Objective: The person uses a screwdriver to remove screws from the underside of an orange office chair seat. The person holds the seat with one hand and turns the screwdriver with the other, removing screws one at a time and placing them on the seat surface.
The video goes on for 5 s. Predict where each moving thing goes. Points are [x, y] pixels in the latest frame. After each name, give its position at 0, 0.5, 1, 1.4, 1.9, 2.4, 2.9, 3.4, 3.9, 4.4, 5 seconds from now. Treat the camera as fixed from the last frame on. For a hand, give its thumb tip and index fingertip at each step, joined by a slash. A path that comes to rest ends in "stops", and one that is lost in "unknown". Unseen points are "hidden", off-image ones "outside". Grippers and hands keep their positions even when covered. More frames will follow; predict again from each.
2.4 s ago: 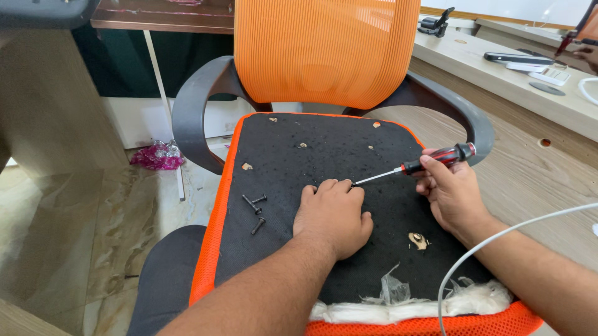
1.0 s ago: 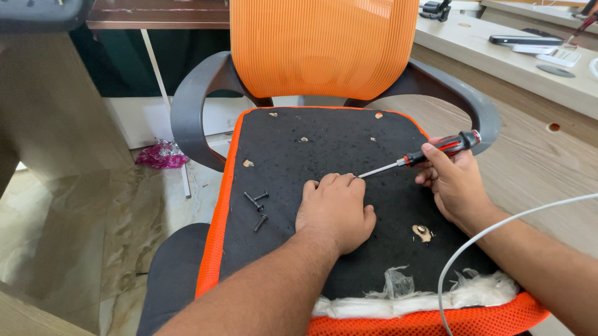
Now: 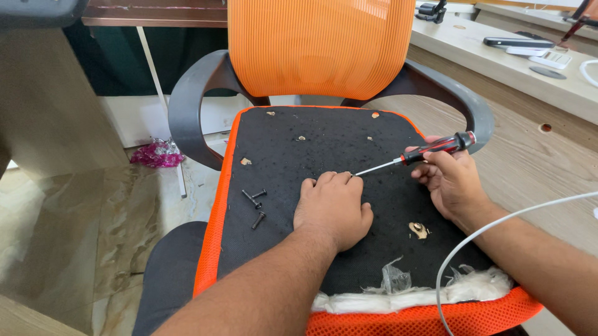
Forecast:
red and black screwdriver: [420, 154] [421, 153] [423, 154] [426, 155] [425, 151] [409, 135] [410, 127] [411, 129] [403, 121] [404, 118] [415, 136]
left hand: [366, 207]/[354, 189] [369, 209]/[356, 191] [368, 208]/[357, 193] [369, 208]/[358, 194] [372, 211]/[361, 194] [391, 219]/[362, 191] [375, 202]/[360, 183] [360, 180]/[355, 174] [362, 181]/[355, 175] [360, 182]/[354, 176] [356, 180]/[353, 176]
right hand: [430, 153]/[431, 141] [431, 152]/[429, 147] [429, 153]/[424, 145] [432, 146]/[424, 151] [421, 143]/[418, 145] [389, 118]/[393, 141] [391, 114]/[395, 137] [391, 114]/[396, 137] [380, 111]/[390, 133] [379, 109]/[389, 131] [403, 121]/[399, 130]

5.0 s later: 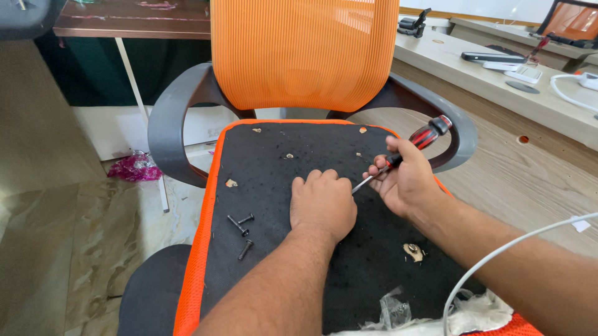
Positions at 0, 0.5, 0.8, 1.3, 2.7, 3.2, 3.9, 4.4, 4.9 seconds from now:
left hand: [346, 200]/[342, 196] [345, 202]/[340, 199] [346, 202]/[339, 197] [345, 202]/[340, 197] [349, 209]/[338, 205] stops
right hand: [391, 138]/[388, 148] [383, 158]/[401, 153] [396, 166]/[408, 150] [391, 164]/[406, 151] [392, 160]/[398, 155] [395, 165]/[403, 152] [392, 164]/[407, 153] stops

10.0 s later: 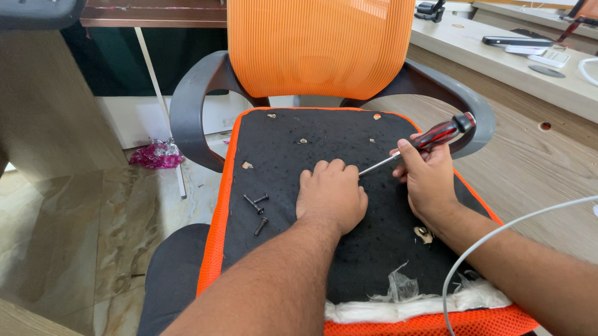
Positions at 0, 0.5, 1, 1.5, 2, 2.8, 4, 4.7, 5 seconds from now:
right hand: [405, 142]/[414, 137] [400, 145]/[412, 136] [399, 144]/[414, 137] [404, 148]/[418, 135] [403, 147]/[420, 137] [411, 150]/[426, 134] [409, 151]/[424, 135] stops

